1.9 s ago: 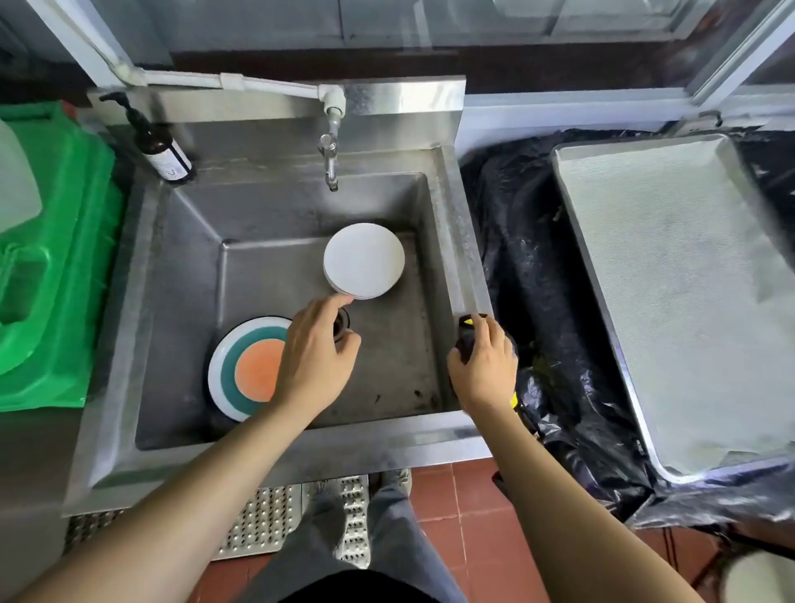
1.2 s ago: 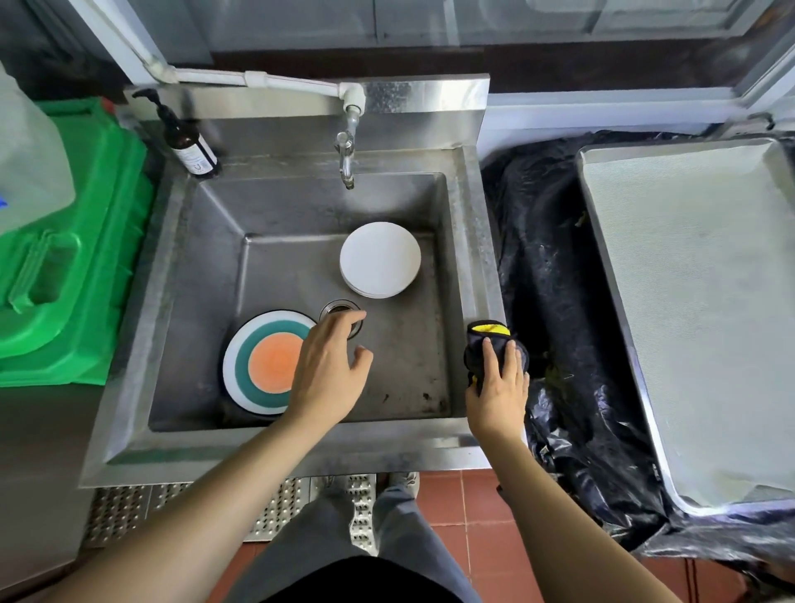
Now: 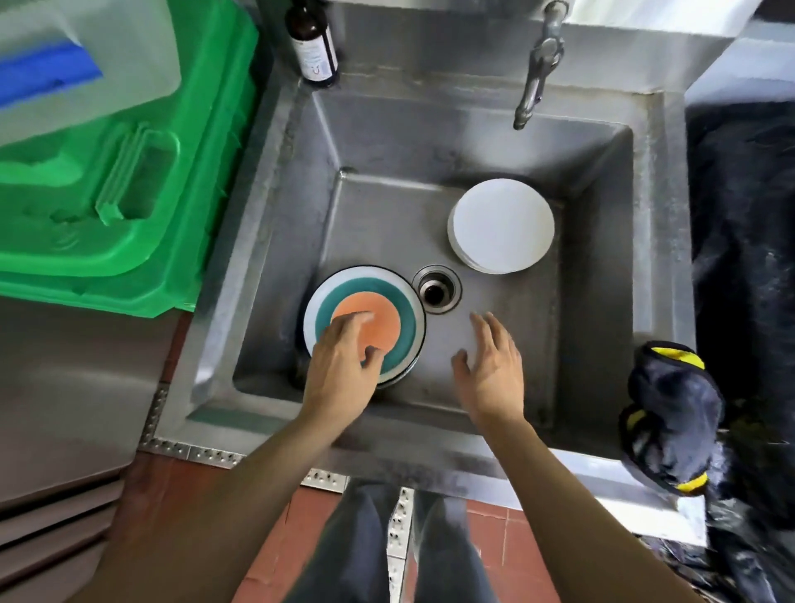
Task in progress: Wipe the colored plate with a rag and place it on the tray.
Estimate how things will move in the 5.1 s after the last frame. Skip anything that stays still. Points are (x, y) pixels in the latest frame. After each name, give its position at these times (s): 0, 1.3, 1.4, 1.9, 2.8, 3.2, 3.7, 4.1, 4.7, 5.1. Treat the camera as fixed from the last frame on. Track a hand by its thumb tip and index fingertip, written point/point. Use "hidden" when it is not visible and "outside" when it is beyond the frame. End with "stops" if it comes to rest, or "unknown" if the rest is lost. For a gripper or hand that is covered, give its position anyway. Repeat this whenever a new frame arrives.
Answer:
teal and orange plate: (365, 324) (378, 319) (385, 319) (421, 326) (463, 296) (455, 303) (489, 317) (519, 335) (555, 350) (596, 365)
dark gray and yellow rag: (672, 416) (672, 416) (672, 416) (672, 416) (672, 416) (672, 416) (672, 416) (662, 386) (609, 316) (554, 270)
left hand: (368, 351)/(368, 321) (338, 329)/(325, 305) (342, 326)/(330, 302) (374, 318)/(369, 320) (461, 292)/(461, 268) (420, 328)/(424, 295) (439, 354)/(445, 314) (456, 368)/(465, 324) (476, 388)/(495, 343) (496, 400)/(514, 345)
right hand: (460, 350)/(473, 314) (441, 319)/(436, 312) (451, 321)/(444, 317) (485, 348)/(477, 354) (455, 372)/(450, 364) (493, 363)/(491, 364) (590, 358)/(602, 320) (641, 417)/(682, 372) (625, 365)/(634, 303) (552, 311)/(544, 251)

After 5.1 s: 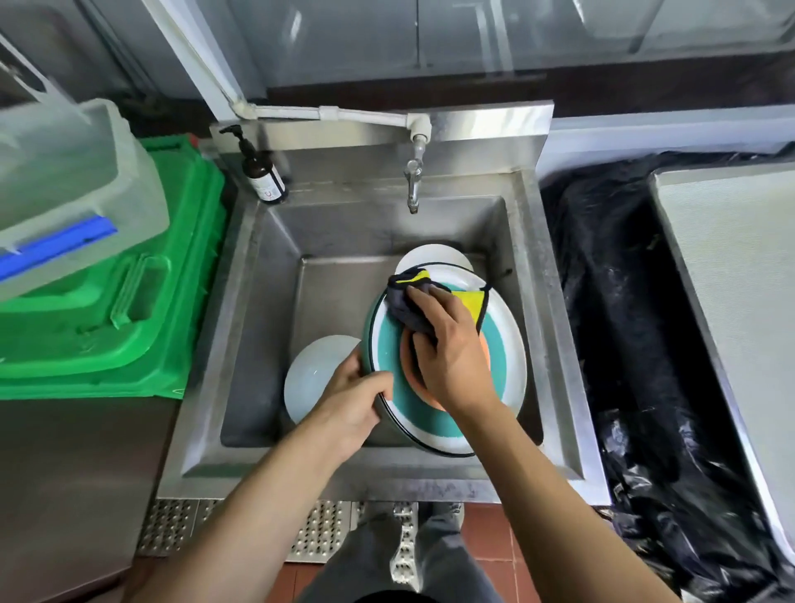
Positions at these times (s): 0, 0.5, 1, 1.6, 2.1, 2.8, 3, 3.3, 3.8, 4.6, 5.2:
teal and orange plate: (445, 361) (424, 346) (413, 309) (401, 307) (411, 315) (408, 324) (399, 332) (403, 327) (392, 304) (378, 310) (389, 323)
dark gray and yellow rag: (425, 306) (396, 311) (389, 334) (458, 358) (472, 293) (387, 285) (402, 276) (375, 298) (362, 323) (453, 340) (425, 241)
left hand: (391, 397)/(400, 359) (370, 387)/(383, 339) (365, 360)/(375, 311) (356, 361)/(364, 297) (370, 369)/(383, 301) (361, 373)/(373, 309) (356, 378)/(366, 320) (351, 375)/(363, 313) (340, 363)/(351, 296) (327, 366)/(338, 298) (335, 382)/(348, 310)
right hand: (425, 333)/(414, 295) (395, 345)/(377, 310) (396, 354)/(372, 329) (474, 387)/(455, 356) (479, 311)/(477, 272) (395, 310)/(375, 267) (412, 302)/(399, 259) (375, 328)/(357, 290) (370, 347)/(342, 308) (473, 373)/(453, 338) (445, 276)/(428, 229)

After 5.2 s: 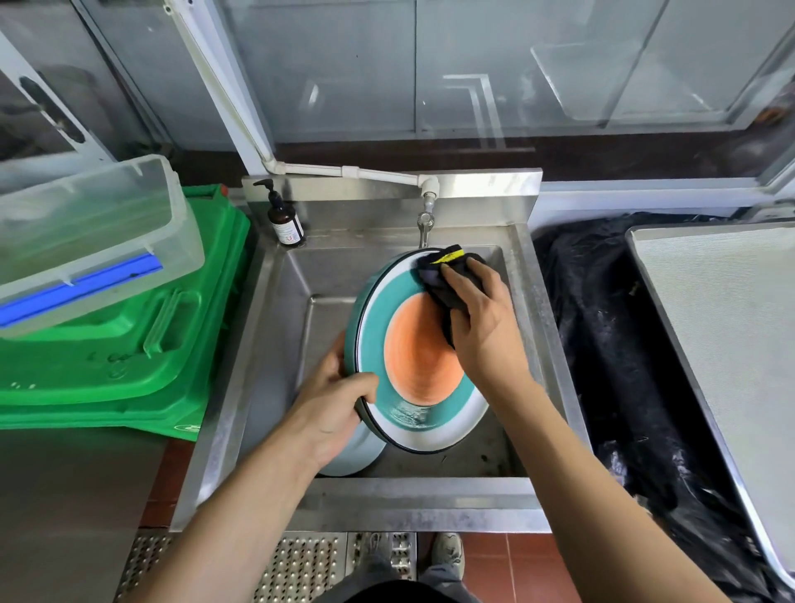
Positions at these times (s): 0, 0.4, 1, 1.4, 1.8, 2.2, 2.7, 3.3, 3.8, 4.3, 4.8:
teal and orange plate: (421, 349) (423, 347) (428, 341) (423, 336) (421, 329) (415, 322) (405, 321) (430, 345) (424, 355) (405, 340) (399, 323)
dark gray and yellow rag: (447, 281) (414, 286) (406, 311) (395, 332) (411, 317) (421, 322) (461, 359) (460, 244) (478, 276) (422, 264) (472, 254)
left hand: (375, 401)/(385, 338) (375, 395)/(389, 336) (384, 385)/(389, 326) (380, 382)/(383, 320) (376, 374)/(381, 314) (374, 367)/(378, 313) (363, 367)/(365, 314) (367, 391)/(380, 330) (347, 393)/(371, 329) (386, 275)/(375, 279) (367, 250)/(360, 269)
right hand: (466, 311)/(450, 271) (421, 309)/(407, 280) (403, 337)/(389, 306) (389, 356)/(375, 324) (415, 343)/(396, 304) (428, 354)/(409, 314) (472, 383)/(452, 354) (474, 273)/(474, 208) (466, 285)/(471, 255) (429, 283)/(418, 237) (463, 262)/(467, 229)

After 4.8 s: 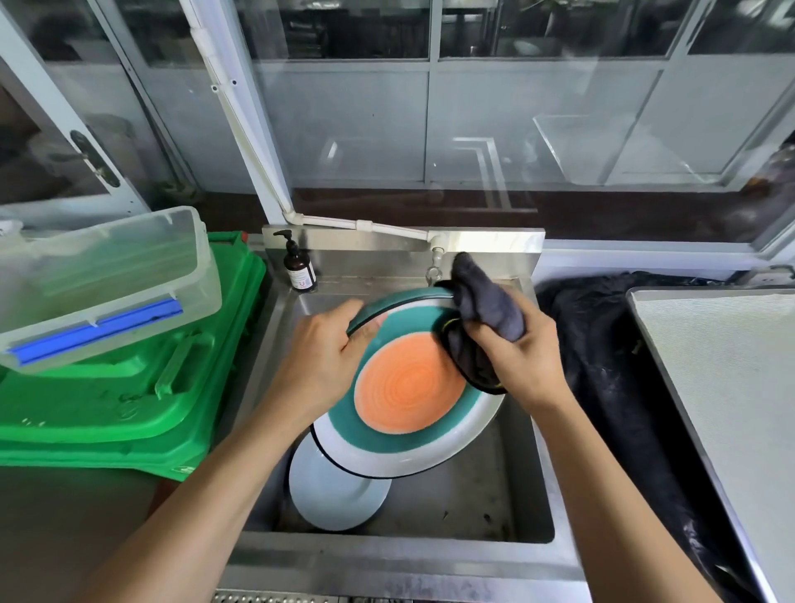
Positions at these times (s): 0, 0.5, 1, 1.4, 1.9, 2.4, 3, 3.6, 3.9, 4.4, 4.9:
teal and orange plate: (409, 383) (410, 387) (404, 395) (404, 379) (393, 403) (403, 374) (400, 409) (422, 356) (417, 385) (407, 412) (404, 382)
dark gray and yellow rag: (479, 318) (466, 320) (457, 319) (496, 336) (444, 329) (498, 329) (451, 329) (514, 328) (499, 322) (466, 332) (495, 370)
left hand: (382, 314)/(373, 329) (378, 331)/(364, 342) (381, 329)/(365, 342) (349, 325)/(349, 331) (392, 329)/(364, 343) (350, 319)/(350, 318) (405, 327)/(386, 336) (354, 302)/(355, 326) (393, 315)/(376, 321) (402, 323)/(394, 330) (350, 310)/(344, 341)
right hand: (470, 325)/(474, 295) (457, 338)/(460, 296) (452, 338)/(457, 293) (488, 333)/(493, 311) (439, 345)/(445, 301) (490, 325)/(497, 307) (446, 346)/(450, 303) (506, 316)/(512, 307) (481, 325)/(490, 302) (454, 340)/(460, 305) (485, 361)/(490, 346)

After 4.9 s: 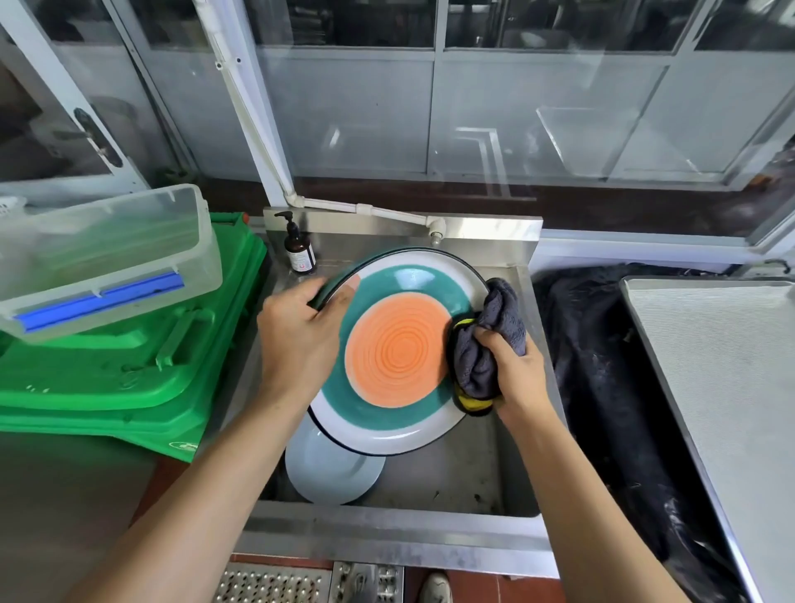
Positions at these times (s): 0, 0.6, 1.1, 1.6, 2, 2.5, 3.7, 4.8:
teal and orange plate: (397, 351) (409, 362) (368, 360) (401, 385) (409, 431) (411, 432) (402, 394) (404, 381)
dark gray and yellow rag: (486, 343) (472, 335) (406, 372) (464, 439) (486, 421) (423, 373) (384, 350) (398, 336)
left hand: (347, 278)/(341, 308) (349, 324)/(342, 334) (390, 337)/(393, 344) (373, 386)/(374, 380) (384, 434)/(386, 427) (399, 431)/(406, 420) (388, 400)/(390, 390) (384, 396)/(386, 377)
right hand: (476, 334)/(482, 321) (461, 347)/(477, 315) (415, 394)/(423, 356) (467, 451)/(479, 412) (484, 405)/(492, 394) (420, 397)/(426, 367) (397, 373)/(385, 352) (419, 362)/(409, 333)

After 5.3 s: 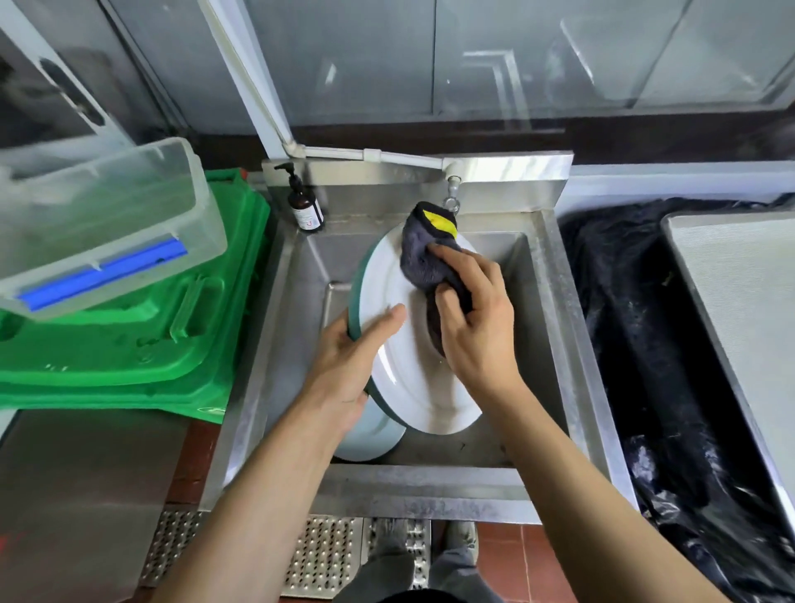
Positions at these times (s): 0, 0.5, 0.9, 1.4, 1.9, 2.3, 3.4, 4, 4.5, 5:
teal and orange plate: (416, 329) (404, 304) (432, 315) (441, 309) (452, 318) (447, 314) (418, 279) (423, 285) (432, 306) (433, 306)
dark gray and yellow rag: (431, 257) (434, 225) (421, 284) (438, 298) (432, 265) (499, 243) (431, 337) (433, 338) (426, 268) (448, 220)
left hand: (406, 314)/(405, 306) (379, 271)/(378, 266) (397, 279)/(397, 282) (398, 276)/(406, 282) (416, 280)/(425, 285) (399, 278)/(395, 271) (375, 248)/(384, 266) (383, 255)/(389, 274) (395, 270)/(411, 278) (407, 277)/(420, 277)
right hand: (446, 289)/(436, 248) (457, 264)/(447, 225) (445, 318)/(432, 280) (454, 338)/(437, 300) (452, 300)/(436, 261) (518, 255)/(506, 222) (450, 369)/(422, 339) (454, 367)/(426, 341) (450, 315)/(425, 287) (468, 246)/(449, 212)

